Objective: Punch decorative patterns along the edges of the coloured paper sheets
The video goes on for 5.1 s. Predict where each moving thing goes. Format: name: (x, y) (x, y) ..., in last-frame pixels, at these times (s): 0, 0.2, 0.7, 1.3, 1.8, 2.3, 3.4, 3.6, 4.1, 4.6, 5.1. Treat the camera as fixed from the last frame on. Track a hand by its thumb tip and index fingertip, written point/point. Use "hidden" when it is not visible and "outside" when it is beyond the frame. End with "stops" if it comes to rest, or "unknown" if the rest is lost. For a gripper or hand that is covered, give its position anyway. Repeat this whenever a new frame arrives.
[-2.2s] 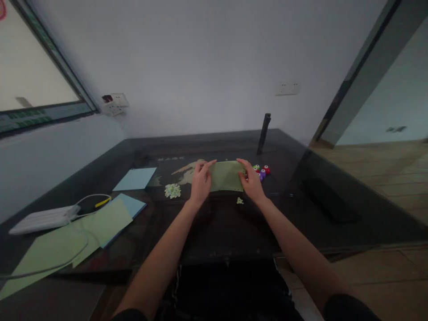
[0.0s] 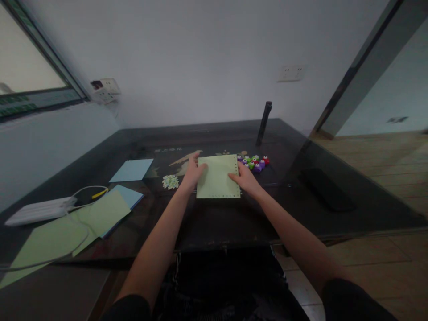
stack of light green punched paper: (218, 177) (216, 185) (216, 189) (209, 197) (208, 198) stops
bunch of colourful craft punches: (251, 163) (251, 163) (251, 163) (251, 163) (251, 163) (250, 162) (236, 164) (228, 164) (222, 164) (223, 164) (219, 163)
left hand: (205, 165)/(201, 155) (209, 163)/(212, 159) (214, 167)/(219, 166) (212, 179)/(216, 179) (210, 180)/(213, 180) (231, 178)/(234, 174) (227, 173)/(234, 158) (218, 173)/(227, 157) (220, 173)/(220, 158) (220, 172)/(220, 159) (215, 171)/(215, 159)
right hand: (229, 175)/(227, 164) (225, 181)/(221, 170) (223, 184)/(219, 173) (230, 171)/(229, 171) (228, 174)/(226, 175) (254, 165)/(253, 160) (234, 170)/(234, 159) (226, 170)/(226, 158) (221, 171)/(221, 158) (226, 175)/(224, 158) (221, 173)/(220, 158)

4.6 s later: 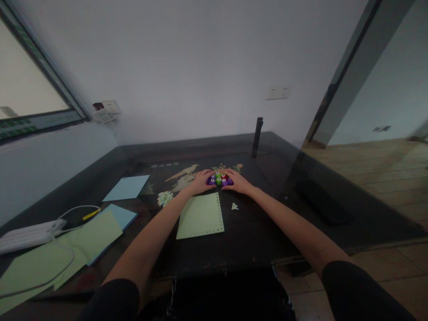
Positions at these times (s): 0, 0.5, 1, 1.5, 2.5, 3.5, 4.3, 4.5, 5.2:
left hand: (216, 186)/(216, 173) (211, 186)/(211, 173) (211, 186)/(211, 171) (212, 180)/(215, 176) (262, 272)/(261, 271) (252, 267)/(250, 265) (240, 270)/(232, 269) stops
right hand: (222, 189)/(220, 172) (217, 187)/(216, 172) (217, 188)/(215, 170) (233, 175)/(232, 175) (223, 180)/(219, 185) (226, 182)/(222, 188) (234, 236)/(245, 241) (232, 240)/(243, 244) (231, 239)/(240, 243)

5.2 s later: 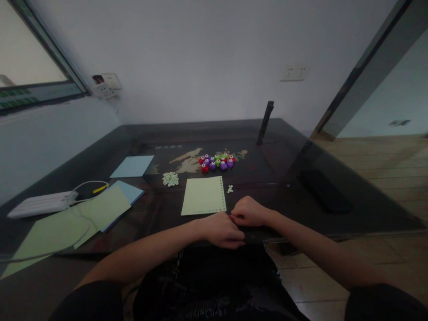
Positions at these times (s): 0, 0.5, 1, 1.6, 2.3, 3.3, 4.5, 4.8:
left hand: (240, 245)/(231, 242) (241, 244)/(232, 241) (241, 244)/(232, 240) (241, 244)/(233, 241) (241, 244)/(233, 241) (241, 241)/(231, 239) (199, 187)/(198, 176) (199, 190)/(198, 177)
right hand: (231, 218)/(240, 222) (231, 216)/(239, 221) (231, 216)/(240, 220) (230, 216)/(239, 220) (230, 215)/(240, 220) (230, 215)/(238, 219) (213, 186)/(216, 173) (213, 187)/(215, 177)

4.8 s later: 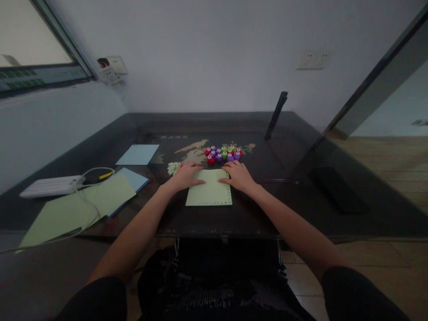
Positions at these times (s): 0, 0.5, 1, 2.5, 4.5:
light green sheet with punched edges: hidden hidden (209, 185) (220, 161) (198, 142)
left hand: (204, 182)/(204, 169) (204, 182)/(204, 169) (205, 181)/(203, 169) (208, 174)/(200, 182) (200, 164)/(196, 175)
right hand: (219, 180)/(221, 169) (221, 177)/(221, 168) (224, 172)/(224, 171) (237, 155)/(236, 156) (243, 151)/(242, 158)

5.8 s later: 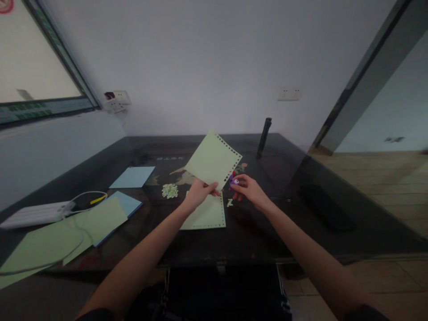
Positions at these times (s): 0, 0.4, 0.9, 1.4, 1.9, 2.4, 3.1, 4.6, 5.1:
light green sheet with punched edges: (213, 161) (219, 166) (218, 165) (224, 166) stops
purple craft punch: (235, 182) (237, 189) (234, 191) stops
left hand: (219, 185)/(218, 188) (222, 189)/(223, 192) (223, 188)/(224, 188) (228, 193)/(228, 190) (227, 194)/(227, 193) (228, 194)/(228, 193) (228, 195)/(227, 194) (228, 195)/(228, 195) (225, 192)/(227, 195)
right hand: (231, 185)/(232, 181) (235, 189)/(235, 184) (232, 192)/(232, 187) stops

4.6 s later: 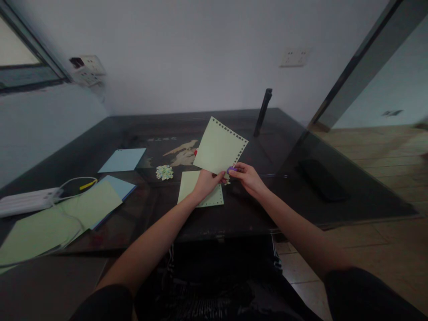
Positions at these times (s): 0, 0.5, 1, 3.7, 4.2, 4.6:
light green sheet with punched edges: (220, 147) (219, 145) (208, 141) (201, 137) (212, 141) (227, 153)
left hand: (225, 173)/(225, 173) (222, 170)/(224, 174) (215, 164)/(217, 166) (206, 159)/(204, 163) (208, 160)/(208, 163) (217, 166)/(217, 169)

